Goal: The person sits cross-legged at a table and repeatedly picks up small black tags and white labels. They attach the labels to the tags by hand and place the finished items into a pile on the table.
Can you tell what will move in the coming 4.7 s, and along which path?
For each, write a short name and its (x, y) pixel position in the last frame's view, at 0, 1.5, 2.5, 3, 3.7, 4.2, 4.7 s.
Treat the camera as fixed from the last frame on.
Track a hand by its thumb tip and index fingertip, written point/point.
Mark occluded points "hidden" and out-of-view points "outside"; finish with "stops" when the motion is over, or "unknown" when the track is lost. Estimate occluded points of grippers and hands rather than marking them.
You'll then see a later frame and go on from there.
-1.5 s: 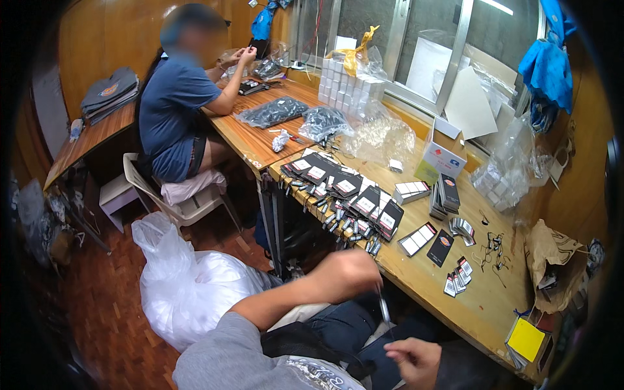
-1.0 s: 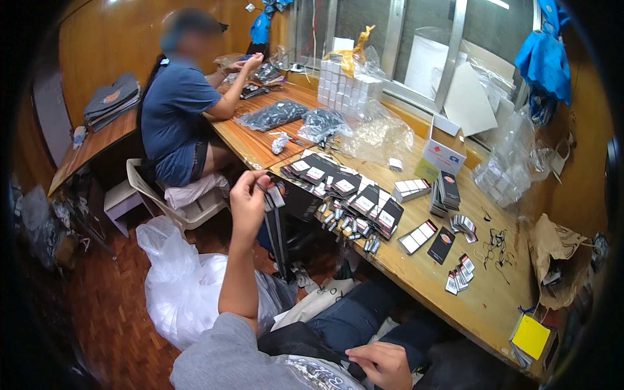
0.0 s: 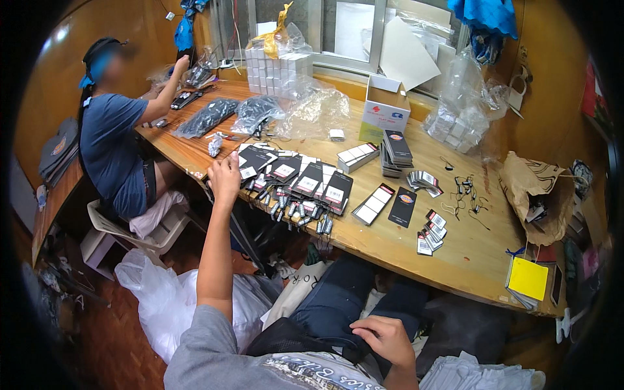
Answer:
black logo hang tag: (403, 207) (402, 222) (416, 218) (415, 222) stops
long white label strip: (374, 204) (374, 201) (403, 228) (402, 232) stops
small barcode label: hidden hidden (431, 219) (414, 214) (408, 213) stops
black string with plastic seal: hidden hidden hidden hidden (480, 204) (477, 210) (478, 228)
left hand: (236, 155)/(231, 162) (385, 202)/(381, 169) (411, 207)/(407, 199) (406, 213)/(405, 204) stops
right hand: (356, 331)/(356, 327) (399, 213)/(405, 197) (428, 215)/(438, 211) (420, 211)/(421, 211) (430, 215)/(428, 213) (481, 221)/(480, 211) (465, 259)/(478, 247)

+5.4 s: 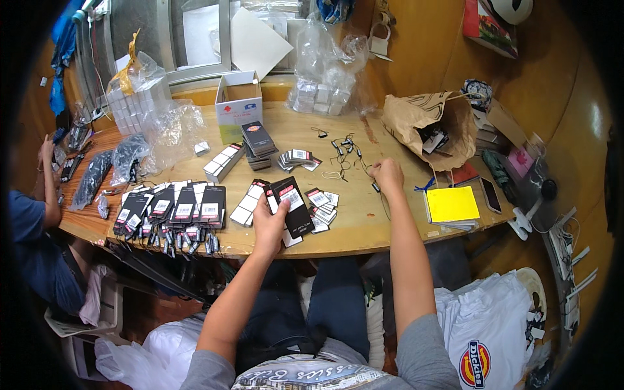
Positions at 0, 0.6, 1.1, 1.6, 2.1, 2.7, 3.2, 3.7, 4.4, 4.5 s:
black logo hang tag: (293, 207) (348, 246) (315, 295) (297, 278) (292, 273) (293, 275) (293, 280) (295, 284) (316, 277) (318, 275)
long white label strip: (284, 223) hidden hidden (278, 280) (270, 277) hidden hidden hidden hidden hidden
small barcode label: (291, 199) (354, 245) (320, 294) (298, 272) (298, 273) (300, 274) (302, 277) hidden hidden hidden
black string with plastic seal: (376, 187) (349, 210) (344, 257) (328, 269) (313, 270) hidden hidden (301, 283) hidden hidden
left hand: (287, 201)/(282, 192) (348, 243)/(352, 230) (317, 293)/(322, 283) (297, 275)/(293, 261) (293, 276)/(283, 268) (294, 278)/(282, 271) (297, 283)/(286, 277) (298, 285)/(287, 279) (305, 293)/(303, 277) (307, 293)/(304, 277)
right hand: (372, 170)/(378, 169) (363, 196)/(360, 194) (413, 205)/(405, 202) (338, 272)/(337, 266) (316, 273)/(318, 267) (308, 279)/(314, 276) (311, 279)/(319, 278) (312, 281)/(320, 277) (330, 269)/(333, 270) (333, 268)/(336, 268)

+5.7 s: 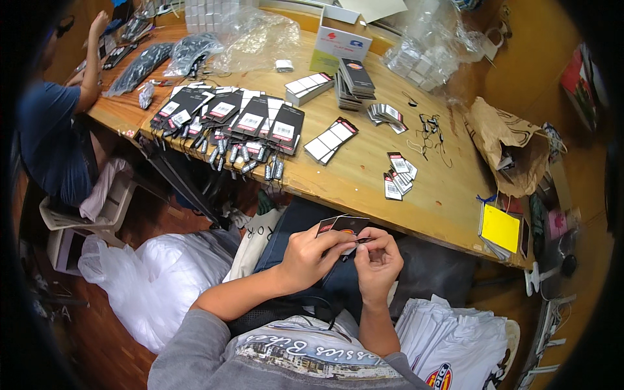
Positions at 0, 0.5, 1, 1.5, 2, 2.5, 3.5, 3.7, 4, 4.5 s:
black logo hang tag: (348, 229) (347, 244) (346, 232) (362, 240) (364, 244) (363, 246) (361, 248) (362, 248) (364, 248) (346, 265)
left hand: (349, 246)/(348, 238) (344, 255)/(353, 247) (345, 244)/(347, 238) (347, 245)/(354, 226) (342, 251)/(359, 236) (345, 258)/(361, 242) (345, 249)/(352, 241) (347, 252)/(356, 243) (349, 256)/(359, 248) (347, 256)/(348, 247)
right hand: (356, 247)/(365, 247) (356, 249)/(364, 250) (359, 247)/(368, 248) (365, 246)/(375, 246) (369, 248)/(379, 247) (368, 247)/(375, 252) (362, 253)/(375, 253) (363, 254)/(375, 253) (360, 253)/(371, 252) (350, 256)/(360, 255)

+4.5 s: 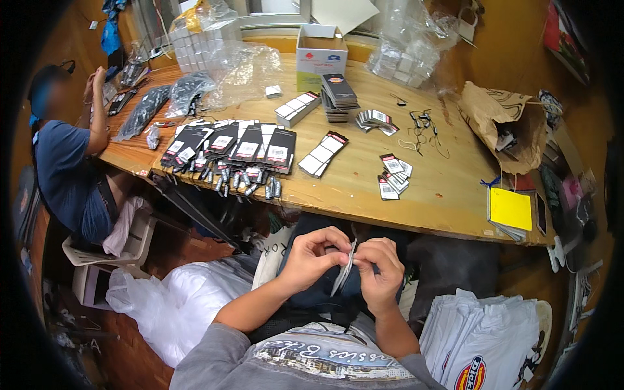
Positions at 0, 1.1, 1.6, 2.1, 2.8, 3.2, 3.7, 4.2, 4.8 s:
black logo hang tag: (346, 266) (314, 251) (321, 259) (328, 266) (318, 265) (347, 268) (347, 271) (343, 274) (276, 254)
black string with plastic seal: hidden (324, 243) (324, 242) (331, 252) (326, 257) (362, 253) (355, 261) (353, 268) hidden
left hand: (347, 258)/(346, 249) (308, 216)/(316, 212) (317, 221)/(325, 214) (307, 223)/(313, 214) (312, 227)/(315, 221) (349, 254)/(352, 240) (348, 262)/(355, 239) (345, 272)/(364, 249) (256, 229)/(262, 212)
right hand: (350, 258)/(358, 256) (327, 256)/(328, 241) (318, 267)/(320, 249) (333, 261)/(341, 255) (330, 265)/(329, 254) (363, 257)/(366, 246) (361, 262)/(364, 258) (360, 272)/(360, 266) (332, 322)/(324, 318)

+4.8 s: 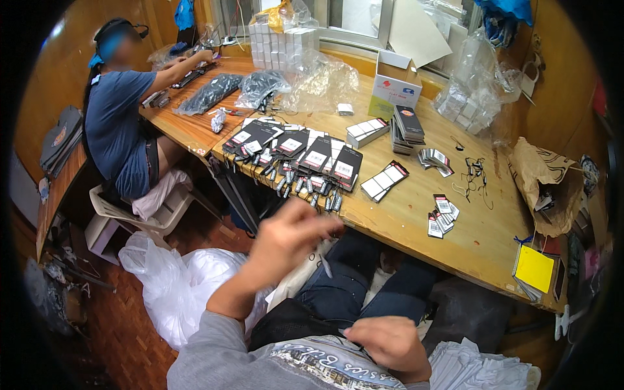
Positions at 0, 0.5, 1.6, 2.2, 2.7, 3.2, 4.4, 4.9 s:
black logo hang tag: (325, 263) (264, 130) (251, 135) stops
long white label strip: (385, 181) (385, 181) (385, 181) hidden hidden (377, 181) (315, 185) (345, 257)
small stack of black tags: hidden (407, 122) (407, 122) (407, 122) (407, 122) (407, 122) (417, 117) (420, 206)
left hand: (313, 235)/(325, 221) (245, 117)/(246, 122) (292, 143)/(298, 131) (438, 169)/(448, 150) (445, 184)/(449, 166) (392, 184)/(388, 157) (317, 163)/(313, 150) (355, 233)/(359, 221)
right hand: (359, 337)/(355, 332) (358, 328)/(358, 319) (392, 339)/(384, 334) unknown

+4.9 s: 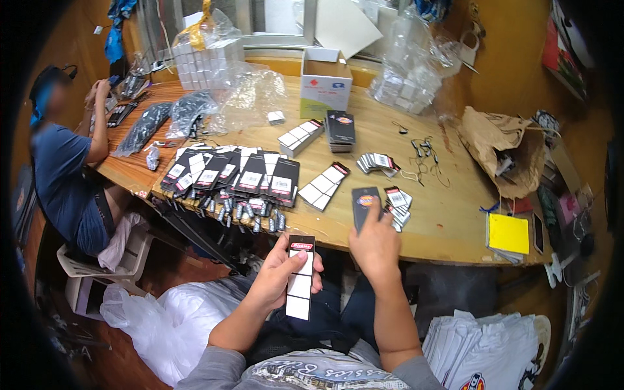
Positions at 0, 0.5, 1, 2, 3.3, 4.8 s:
long white label strip: (300, 278) (327, 281) (332, 260) (346, 263) (368, 313) hidden
small stack of black tags: (367, 209) (364, 217) stops
black logo hang tag: hidden (362, 210) (364, 202) (377, 225) (360, 285) (192, 253)
small barcode label: hidden hidden hidden hidden (368, 273) (187, 238)
left hand: (304, 251)/(307, 237) (319, 246)/(327, 246) (307, 225)/(321, 217) (324, 233)/(333, 231) (361, 267)/(363, 261) (162, 243)/(160, 224)
right hand: (355, 229)/(380, 201) (370, 224)/(358, 180) (366, 199)/(365, 173) (383, 203)/(383, 191) (415, 196)/(416, 192) (260, 372)/(254, 358)

